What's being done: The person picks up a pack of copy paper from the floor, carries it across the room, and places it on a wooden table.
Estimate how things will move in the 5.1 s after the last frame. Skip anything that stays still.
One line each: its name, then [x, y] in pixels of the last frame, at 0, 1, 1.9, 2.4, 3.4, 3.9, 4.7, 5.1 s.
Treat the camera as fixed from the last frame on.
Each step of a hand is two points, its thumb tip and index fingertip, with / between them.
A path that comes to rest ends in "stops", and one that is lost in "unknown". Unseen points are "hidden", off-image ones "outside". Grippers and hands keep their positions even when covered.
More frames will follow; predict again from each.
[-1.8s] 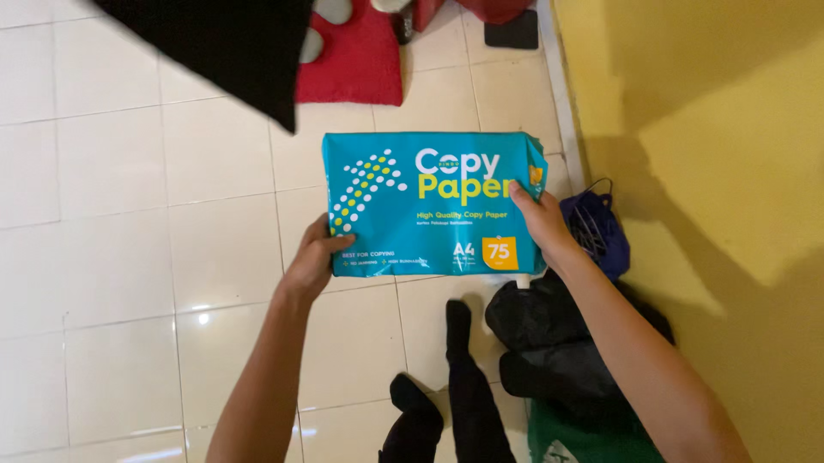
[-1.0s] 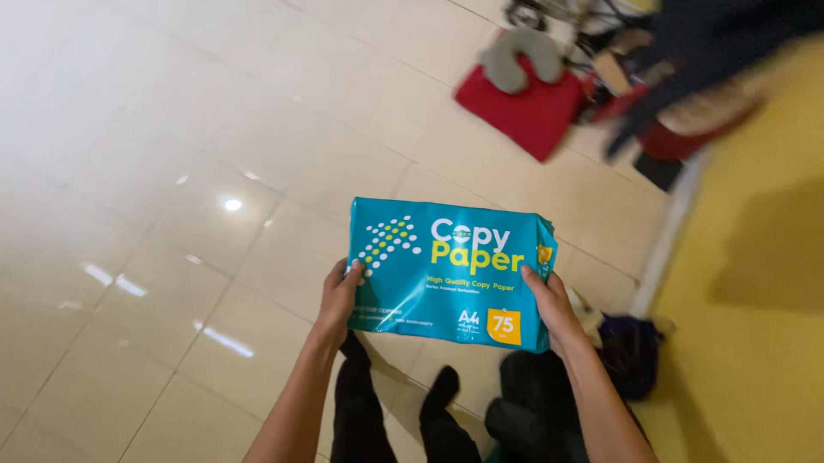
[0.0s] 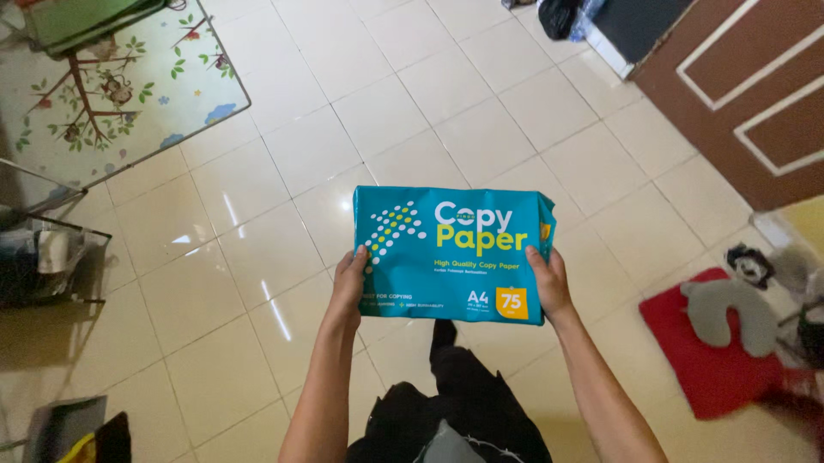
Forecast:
turquoise pack of copy paper: [452, 255] [421, 37] outside outside outside outside outside outside
left hand: [363, 251]/[368, 254] [354, 8]/[358, 29] outside outside outside outside outside outside
right hand: [531, 253]/[522, 242] outside/[466, 16] outside outside outside outside outside outside

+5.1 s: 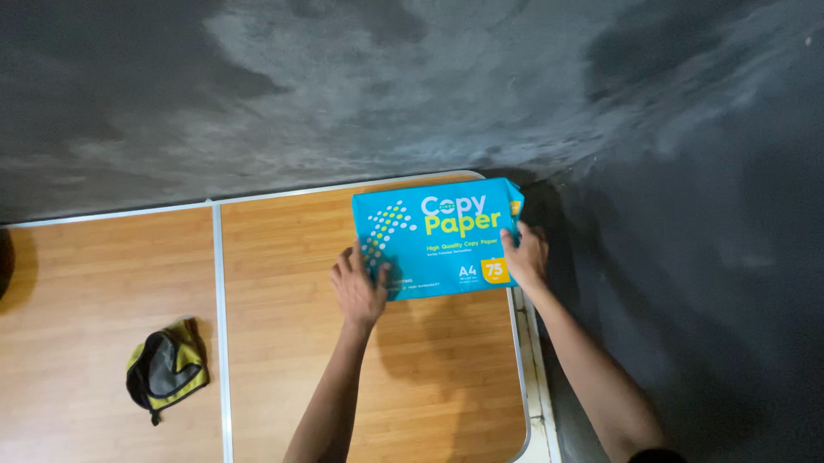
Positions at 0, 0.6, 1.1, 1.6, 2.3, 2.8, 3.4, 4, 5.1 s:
turquoise pack of copy paper: [438, 238] [439, 226] [417, 213] [417, 213] [417, 213] [417, 213] hidden hidden hidden
left hand: [389, 268]/[360, 244] [392, 281]/[396, 251] [402, 300]/[391, 260] [479, 397]/[480, 366] outside outside outside outside outside
right hand: [498, 234]/[514, 222] [490, 274]/[484, 239] [470, 297]/[486, 264] [575, 390]/[578, 366] outside outside outside outside unknown

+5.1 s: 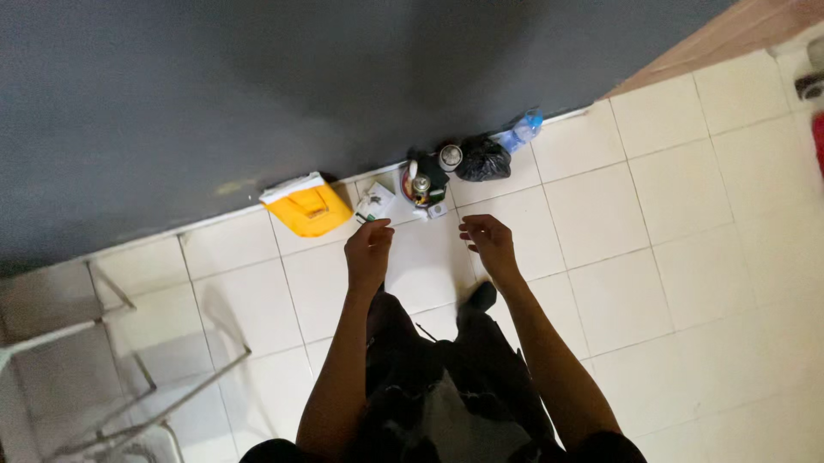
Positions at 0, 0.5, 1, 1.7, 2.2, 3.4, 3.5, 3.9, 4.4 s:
small black plastic bag: [483, 161] [483, 161] [483, 161] [483, 161] [483, 161] [483, 161] [483, 161] [497, 177] [496, 176]
crumpled white tissue: [377, 197] [377, 197] [377, 197] [377, 197] [381, 217] [439, 210] [444, 207] [475, 197] [477, 202]
left hand: [388, 235]/[388, 225] [403, 296]/[400, 287] [407, 261]/[404, 255] [390, 233]/[376, 226] [392, 231]/[379, 214] [442, 209]/[437, 197] [446, 205]/[441, 195] [473, 199]/[466, 189] [473, 205]/[470, 195]
right hand: [472, 228]/[465, 220] [493, 247]/[485, 241] [437, 231]/[434, 225] [417, 227]/[412, 222] [429, 229]/[428, 225] [444, 202]/[440, 198] [453, 200]/[448, 194] [506, 184]/[501, 174] [503, 184]/[500, 180]

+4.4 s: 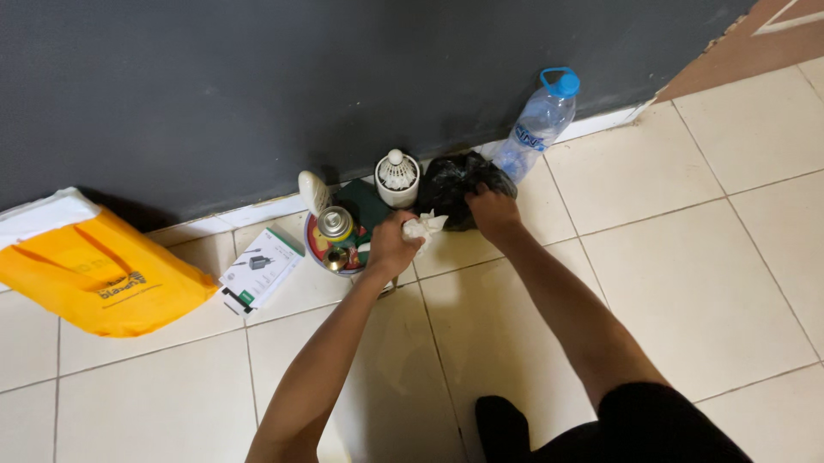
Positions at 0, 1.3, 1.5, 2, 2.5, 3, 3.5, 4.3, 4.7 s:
small black plastic bag: [463, 188] [466, 265] [463, 266] [465, 263] [458, 256] stops
crumpled white tissue: [424, 228] [434, 245] [425, 238] [433, 242] [458, 262] [466, 268] [453, 258] [457, 256] [459, 255]
left hand: [421, 240]/[415, 220] [437, 262]/[432, 236] [427, 255]/[417, 232] [440, 260]/[430, 238] [458, 272]/[463, 263] [466, 269]/[465, 255] [456, 265]/[449, 258] [455, 279]/[462, 273] [456, 260]/[452, 254]
right hand: [477, 206]/[471, 200] [468, 270]/[478, 254] [473, 270]/[481, 263] [475, 268]/[480, 260] [475, 263]/[481, 256] [469, 262]/[476, 262] [464, 263]/[478, 251] [470, 261]/[470, 256] [465, 272]/[472, 242]

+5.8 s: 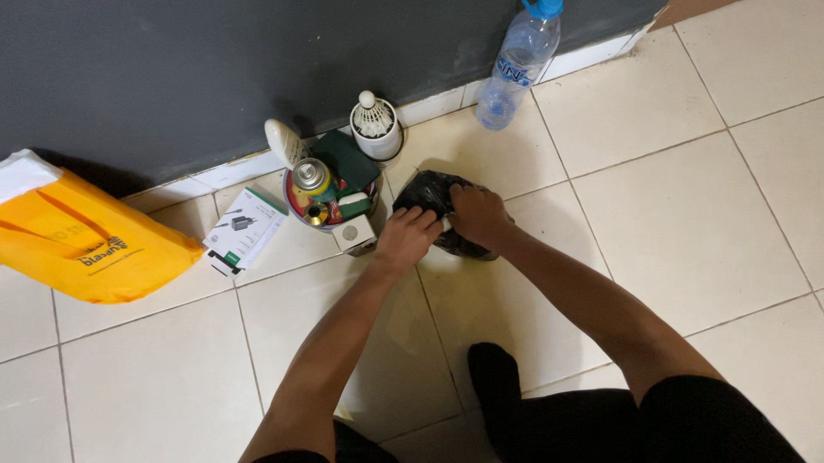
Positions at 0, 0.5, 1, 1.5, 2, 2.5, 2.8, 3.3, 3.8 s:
small black plastic bag: [447, 212] [446, 212] [452, 215] [447, 210] [448, 208] [456, 158] [454, 131] [447, 120] [457, 76]
left hand: [430, 232]/[433, 231] [423, 228]/[434, 223] [421, 223]/[430, 220] [422, 221]/[430, 213] [417, 211]/[407, 177] [412, 178]/[409, 150] [417, 143]/[409, 122] [432, 148]/[433, 135] [439, 97]/[444, 79]
right hand: [451, 217]/[461, 198] [444, 221]/[454, 204] [462, 219]/[465, 207] [461, 217]/[456, 196] [480, 212]/[484, 192] [508, 151]/[504, 150] [507, 127]/[504, 123] [490, 132]/[491, 117] [499, 96]/[502, 87]

